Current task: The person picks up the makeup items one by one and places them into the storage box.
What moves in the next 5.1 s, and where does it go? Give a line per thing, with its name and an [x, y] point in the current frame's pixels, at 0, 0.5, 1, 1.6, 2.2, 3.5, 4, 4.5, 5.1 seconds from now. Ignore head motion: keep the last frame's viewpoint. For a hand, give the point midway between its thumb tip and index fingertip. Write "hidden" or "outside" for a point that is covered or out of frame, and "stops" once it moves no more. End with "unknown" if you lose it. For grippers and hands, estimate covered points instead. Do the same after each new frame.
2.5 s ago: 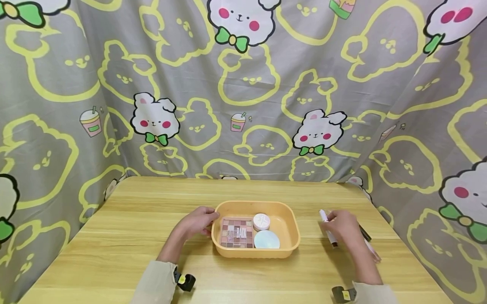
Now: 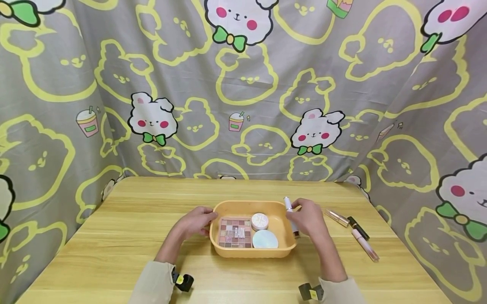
white makeup tube with dark brown end: [291, 216] [284, 218] [276, 222] [275, 224] [273, 223] stops
right hand: [291, 214] [284, 216] [276, 220] [275, 222] [274, 225] [276, 231] [273, 232] stops

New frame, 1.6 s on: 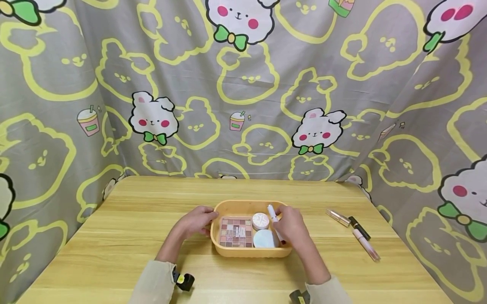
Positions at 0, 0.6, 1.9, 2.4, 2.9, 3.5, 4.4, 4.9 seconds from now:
right hand: [275, 222] [275, 224] [277, 231] [274, 231] [276, 230] [272, 230] [281, 208] [295, 203]

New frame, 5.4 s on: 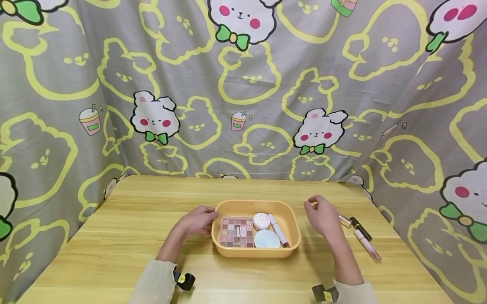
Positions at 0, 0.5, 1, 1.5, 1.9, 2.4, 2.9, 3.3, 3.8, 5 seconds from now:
right hand: [309, 203] [330, 207] [344, 208] [353, 213] [359, 218] [365, 228] [367, 234] [367, 237] [366, 238] unknown

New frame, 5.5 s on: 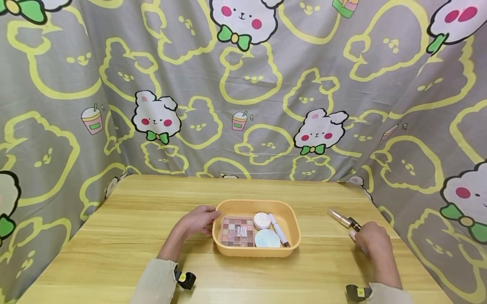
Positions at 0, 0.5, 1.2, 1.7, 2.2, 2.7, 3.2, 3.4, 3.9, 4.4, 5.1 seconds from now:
pink lip gloss tube: [356, 238] [356, 238] [355, 237] [353, 233] [347, 225] [336, 219] [330, 215] [326, 215] [319, 215] [316, 214] [307, 214]
right hand: [360, 242] [361, 243] [361, 244] [356, 239] [348, 232] [338, 225] [331, 216] [326, 215] [320, 214] [316, 213] [307, 213]

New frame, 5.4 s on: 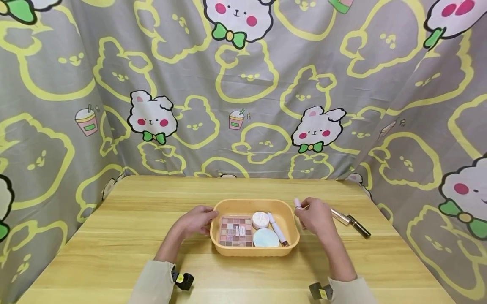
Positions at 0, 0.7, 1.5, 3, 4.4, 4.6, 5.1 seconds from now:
pink lip gloss tube: [301, 213] [292, 210] [282, 210] [276, 213] stops
right hand: [301, 211] [293, 213] [284, 213] [278, 218] [278, 221] stops

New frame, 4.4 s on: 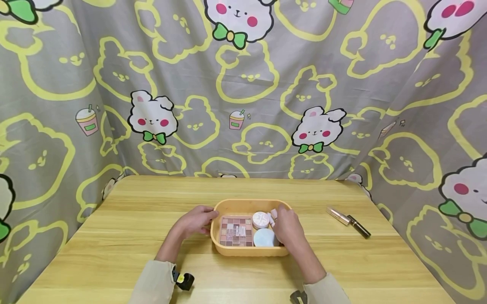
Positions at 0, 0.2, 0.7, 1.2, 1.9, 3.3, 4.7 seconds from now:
right hand: [278, 221] [278, 221] [277, 222] [273, 226] [273, 228] [272, 215] [273, 213]

